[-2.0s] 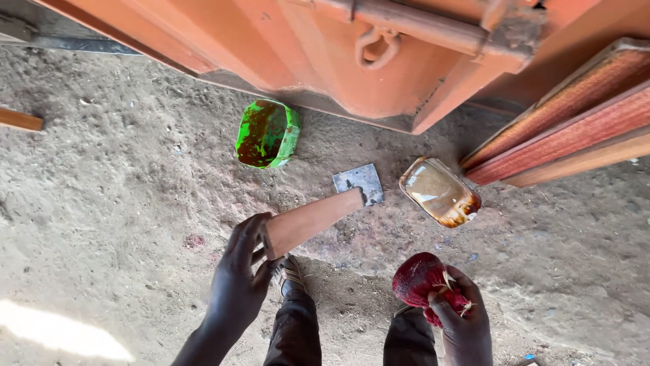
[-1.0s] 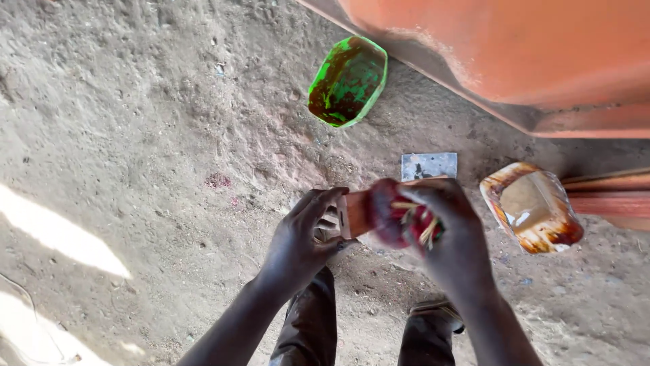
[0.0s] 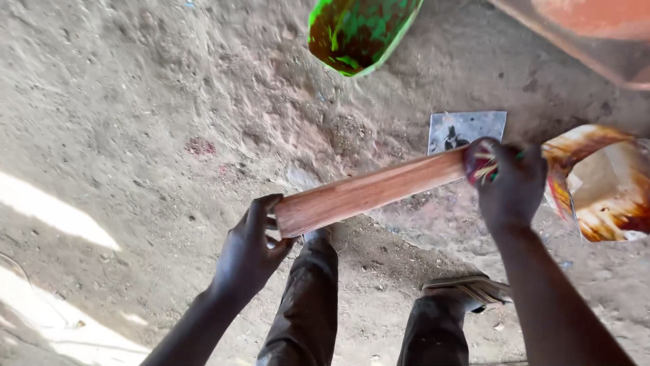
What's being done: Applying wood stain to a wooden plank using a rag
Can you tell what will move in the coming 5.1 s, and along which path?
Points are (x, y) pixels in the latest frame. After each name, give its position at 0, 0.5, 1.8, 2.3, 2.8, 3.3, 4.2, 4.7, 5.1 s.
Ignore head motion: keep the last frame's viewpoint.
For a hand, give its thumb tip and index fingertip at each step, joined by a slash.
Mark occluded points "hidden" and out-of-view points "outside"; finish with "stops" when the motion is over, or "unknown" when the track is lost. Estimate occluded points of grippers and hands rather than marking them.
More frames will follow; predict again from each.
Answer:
wooden plank: (374, 190) (377, 199) (358, 194) (364, 197) (374, 194) (372, 199) (363, 185) (361, 184) (358, 184)
red bundled rag: (485, 163) (477, 186) (620, 208) (592, 229) (410, 226) (403, 222) (334, 241) (480, 165) (425, 159)
left hand: (292, 243)/(278, 202) (289, 247)/(277, 214) (278, 251)/(255, 206) (285, 257)/(266, 196) (266, 235)/(289, 222) (280, 236)/(293, 221) (256, 217)/(270, 211) (256, 211)/(270, 205) (257, 213)/(270, 204)
right hand: (489, 181)/(487, 146) (483, 195)/(480, 161) (638, 222)/outside (621, 256)/(618, 223) (436, 234)/(436, 208) (416, 229)/(424, 209) (340, 253)/(349, 221) (494, 174)/(499, 147) (422, 162)/(428, 141)

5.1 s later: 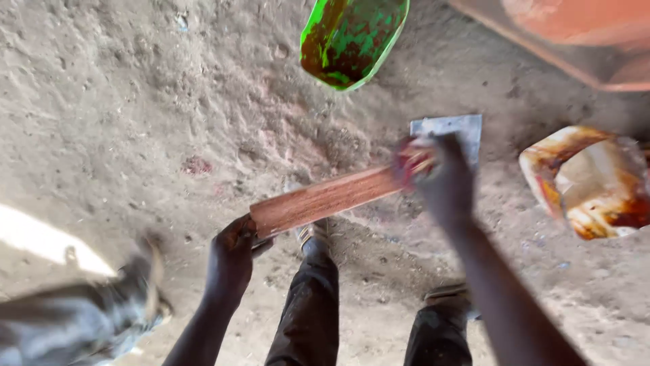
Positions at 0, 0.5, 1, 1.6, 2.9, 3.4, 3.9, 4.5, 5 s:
wooden plank: (350, 191) (352, 196) (362, 193) (357, 197) (483, 204) (519, 217) (496, 220) (440, 257) (404, 229)
red bundled rag: (413, 164) (411, 173) (276, 240) (410, 191) (483, 236) (476, 285) (482, 301) (540, 275) (449, 193)
left hand: (253, 224)/(265, 215) (253, 234)/(264, 224) (252, 231)/(268, 243) (222, 222)/(272, 230) (424, 222)/(453, 209) (535, 259)/(533, 192) (480, 280)/(501, 194) (426, 297)/(450, 213) (346, 294)/(353, 219)
right hand: (410, 166)/(415, 146) (425, 184)/(418, 154) (293, 252)/(283, 215) (405, 196)/(420, 172) (497, 249)/(506, 222) (482, 287)/(521, 221) (485, 301)/(505, 232) (551, 298)/(575, 220) (444, 197)/(455, 167)

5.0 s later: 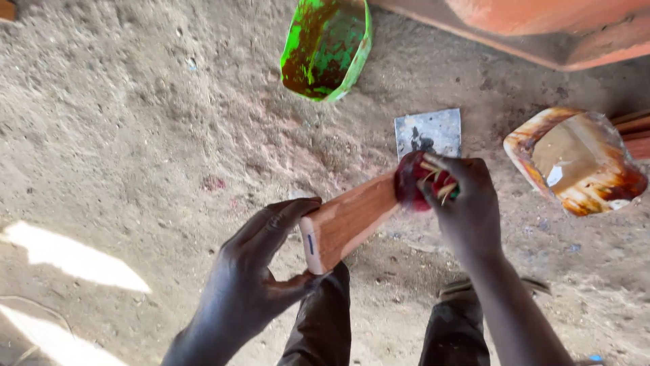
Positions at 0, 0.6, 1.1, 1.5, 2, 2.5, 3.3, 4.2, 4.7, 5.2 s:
wooden plank: (364, 210) (297, 246) (343, 190) (321, 211) (332, 214) (334, 215) (339, 220) (356, 210) (347, 203) (319, 211)
red bundled rag: (422, 182) (333, 223) (316, 232) (340, 221) (434, 170) (376, 219) (579, 168) (613, 189) (554, 197) (358, 209)
left hand: (320, 272)/(316, 204) (304, 272)/(293, 211) (291, 263)/(276, 206) (267, 263)/(261, 211) (275, 265)/(261, 229) (274, 273)/(252, 248) (282, 284)/(256, 248) (306, 275)/(285, 227) (292, 269)/(276, 213) (285, 259)/(270, 210)
right hand: (418, 186)/(425, 157) (339, 237)/(320, 193) (316, 251)/(311, 213) (341, 230)/(350, 197) (441, 174)/(446, 149) (374, 237)/(372, 197) (578, 196)/(600, 157) (634, 212)/(647, 203) (578, 225)/(592, 220) (382, 222)/(377, 203)

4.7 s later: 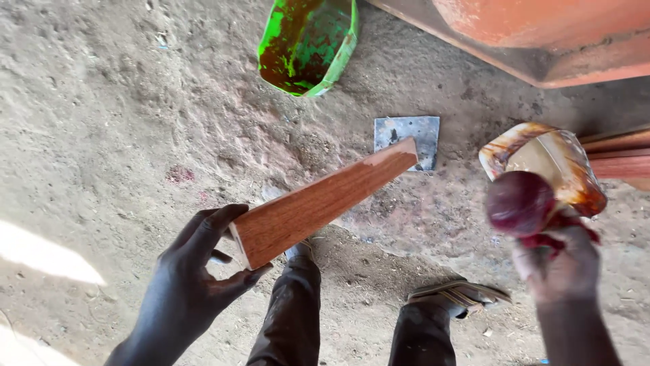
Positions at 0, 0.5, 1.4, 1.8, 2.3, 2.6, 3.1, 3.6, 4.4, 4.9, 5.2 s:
wooden plank: (323, 202) (293, 208) (316, 193) (318, 192) (315, 198) (318, 199) (323, 199) (271, 221) (295, 227) (330, 211) (343, 187)
red bundled rag: (525, 206) (335, 208) (430, 140) (423, 151) (329, 198) (348, 187) (459, 144) (304, 190) (346, 219) (383, 211) (310, 230)
left hand: (261, 270)/(246, 208) (253, 259)/(240, 205) (239, 250)/(227, 211) (239, 247)/(229, 212) (241, 252)/(229, 216) (242, 260)/(230, 224) (223, 247)/(231, 220) (238, 249)/(245, 209) (297, 271)/(278, 203) (301, 271)/(284, 202) (273, 274)/(253, 211)
right hand: (546, 234)/(559, 231) (359, 223)/(354, 204) (435, 154)/(438, 128) (441, 168)/(429, 133) (335, 216)/(333, 192) (364, 194)/(354, 170) (468, 146)/(467, 125) (320, 199)/(302, 161) (370, 237)/(354, 192) (404, 234)/(399, 189) (343, 253)/(322, 207)

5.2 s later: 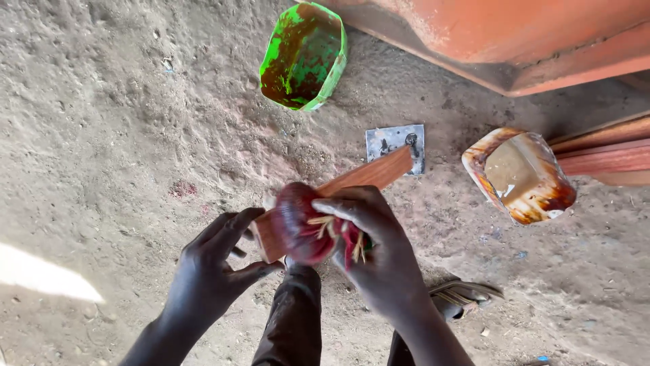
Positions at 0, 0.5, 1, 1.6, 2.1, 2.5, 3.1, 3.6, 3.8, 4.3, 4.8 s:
wooden plank: (337, 190) (321, 206) (331, 208) (334, 218) (346, 229) (340, 216) (348, 201) (379, 172) (392, 174) (330, 187) (307, 187)
red bundled rag: (310, 225) (419, 155) (319, 252) (417, 248) (427, 238) (406, 241) (403, 218) (435, 172) (439, 170) (369, 189) (409, 162)
left hand: (277, 270)/(258, 214) (257, 274)/(240, 230) (268, 279)/(251, 250) (275, 263)/(301, 318) (291, 273)/(309, 325) (270, 246)/(275, 305) (329, 275)/(289, 202) (360, 225)/(363, 128) (374, 214)/(396, 137) (300, 228)/(298, 164) (242, 233)/(232, 186)
right hand: (339, 246)/(319, 203) (430, 168)/(420, 140) (338, 272)/(320, 234) (435, 271)/(426, 232) (446, 265)/(432, 222) (420, 263)/(407, 223) (422, 236)/(404, 196) (453, 184)/(447, 151) (460, 175)/(454, 146) (378, 217)/(379, 170) (409, 174)/(415, 148)

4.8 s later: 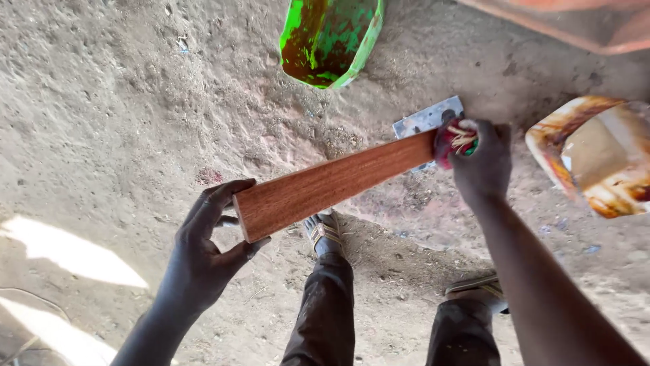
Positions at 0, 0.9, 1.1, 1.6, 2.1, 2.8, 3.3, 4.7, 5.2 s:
wooden plank: (337, 183) (416, 244) outside hidden hidden outside outside hidden hidden
red bundled rag: (456, 142) (473, 285) (512, 297) outside outside outside outside outside hidden
left hand: (265, 239)/(252, 185) (380, 290)/(374, 203) (519, 348)/(510, 223) unknown
right hand: (455, 157)/(465, 125) (493, 305)/(503, 258) (528, 315)/(548, 275) outside outside outside outside outside unknown

